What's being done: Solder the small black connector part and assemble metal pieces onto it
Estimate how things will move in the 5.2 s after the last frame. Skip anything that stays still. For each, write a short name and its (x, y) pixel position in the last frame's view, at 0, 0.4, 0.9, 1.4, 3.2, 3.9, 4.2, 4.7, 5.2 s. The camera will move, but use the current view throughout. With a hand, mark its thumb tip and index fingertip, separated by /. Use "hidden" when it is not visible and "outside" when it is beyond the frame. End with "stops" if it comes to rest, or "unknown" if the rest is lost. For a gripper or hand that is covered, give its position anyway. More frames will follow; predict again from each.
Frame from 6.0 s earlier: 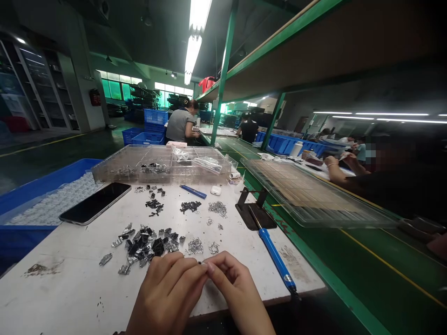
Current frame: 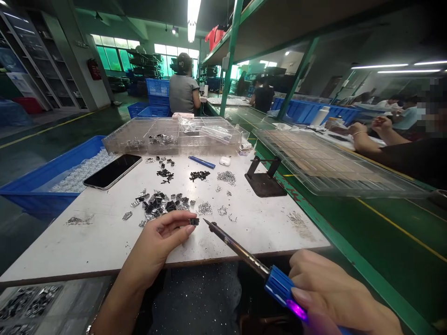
blue soldering iron: (281, 286) (269, 285) (261, 280) (258, 279) (297, 230) (275, 202) (273, 201) stops
small black and metal connector: (194, 221) (196, 225) (197, 225) (196, 225) (196, 225) (197, 225) (196, 225) (208, 230) (207, 230)
left hand: (193, 225)/(193, 215) (197, 230)/(195, 221) (197, 231)/(196, 223) (198, 230)/(195, 223) (196, 230)/(195, 224) (196, 230)/(195, 224) (196, 230)/(194, 224) (199, 239)/(212, 222) (200, 233)/(205, 225)
right hand: (308, 294)/(296, 305) (281, 287)/(284, 303) (269, 281)/(272, 302) (266, 284)/(268, 300) (289, 227)/(291, 229) (290, 207)/(267, 195) (271, 207)/(265, 190) (208, 233)/(206, 223) (211, 238)/(212, 226)

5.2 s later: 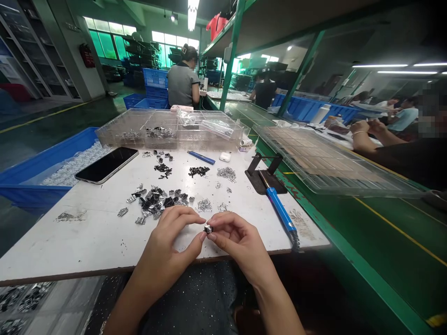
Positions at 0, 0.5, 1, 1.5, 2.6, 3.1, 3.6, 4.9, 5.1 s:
small black and metal connector: (207, 229) (204, 232) (202, 236) (204, 242) stops
left hand: (201, 232)/(206, 223) (198, 236)/(202, 234) (196, 239)/(204, 239) (198, 243)/(207, 244) (202, 247)/(212, 245) (202, 248)/(212, 246) (203, 248)/(213, 249) (196, 245)/(202, 245) (198, 244)/(203, 246)
right hand: (212, 237)/(214, 225) (210, 240)/(208, 228) (209, 239)/(204, 233) (212, 244)/(206, 238) (216, 245)/(212, 241) (216, 246)/(210, 242) (215, 247)/(210, 242) (211, 251)/(208, 241) (210, 249)/(208, 239)

